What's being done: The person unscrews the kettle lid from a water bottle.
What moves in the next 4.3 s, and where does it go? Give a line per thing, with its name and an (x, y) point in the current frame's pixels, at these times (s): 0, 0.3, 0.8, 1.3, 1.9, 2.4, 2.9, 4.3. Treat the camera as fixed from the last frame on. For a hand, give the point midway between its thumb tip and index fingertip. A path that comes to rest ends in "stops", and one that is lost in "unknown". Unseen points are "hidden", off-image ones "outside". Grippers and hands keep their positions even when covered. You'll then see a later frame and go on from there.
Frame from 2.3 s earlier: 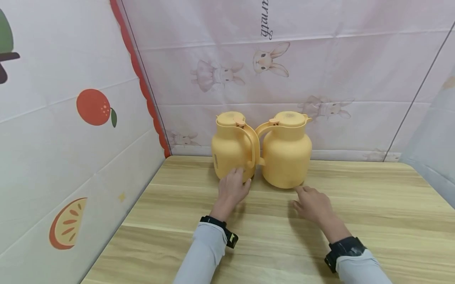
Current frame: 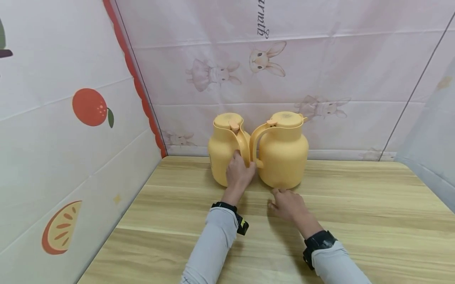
yellow thermos kettle: (229, 154) (229, 154) (229, 155) (226, 157) (224, 161) (224, 165) (223, 170) (231, 184)
yellow kettle lid: (228, 121) (228, 121) (227, 121) (224, 123) (221, 127) (220, 130) (219, 135) (227, 147)
left hand: (243, 158) (243, 159) (240, 160) (236, 165) (234, 170) (230, 174) (228, 180) (222, 202)
right hand: (268, 197) (266, 198) (268, 198) (270, 199) (273, 203) (273, 210) (276, 215) (284, 222)

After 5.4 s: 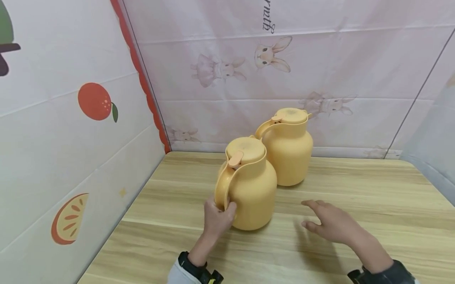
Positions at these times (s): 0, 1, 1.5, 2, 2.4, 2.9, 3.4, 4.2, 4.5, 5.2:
yellow thermos kettle: (249, 188) (270, 192) (278, 194) (287, 195) stops
yellow kettle lid: (245, 149) (270, 153) (280, 154) (291, 155) (295, 155) stops
left hand: (228, 207) (242, 206) (249, 202) (254, 200) (257, 197) stops
right hand: (297, 214) (315, 222) (323, 224) (330, 226) (332, 228) (334, 225) (335, 211) (334, 191) (333, 179) (317, 165)

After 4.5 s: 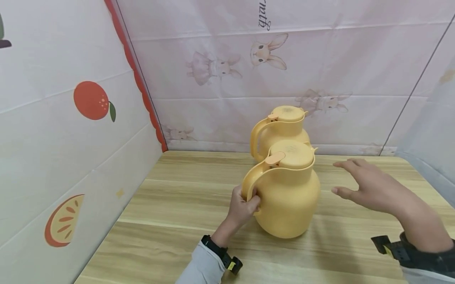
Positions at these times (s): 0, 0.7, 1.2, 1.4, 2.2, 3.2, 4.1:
right hand: (329, 177) (313, 164) (294, 161) (288, 160) (278, 159) stops

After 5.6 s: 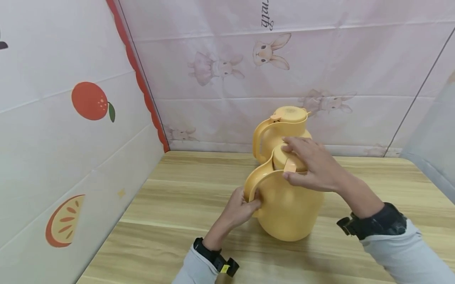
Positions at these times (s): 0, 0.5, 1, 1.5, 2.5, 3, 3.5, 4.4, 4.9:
right hand: (279, 157) (283, 165) (285, 165) (291, 166) (312, 153) (306, 143) (295, 139) (270, 142) (265, 148)

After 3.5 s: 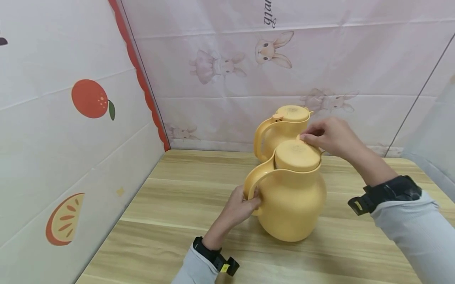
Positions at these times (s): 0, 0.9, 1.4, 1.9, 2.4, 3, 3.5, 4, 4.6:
right hand: (297, 138) (273, 141) (268, 146) (268, 151) (270, 161) (276, 170) (287, 173) (304, 174) (323, 162)

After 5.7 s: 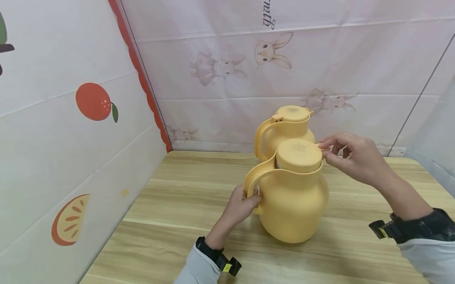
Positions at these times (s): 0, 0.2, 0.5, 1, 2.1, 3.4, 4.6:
yellow kettle lid: (299, 155) (299, 154) (299, 155) (299, 155) (298, 156) (298, 154) (325, 146)
right hand: (321, 152) (320, 153) (322, 153) (320, 155) (282, 158) (282, 155) (313, 147)

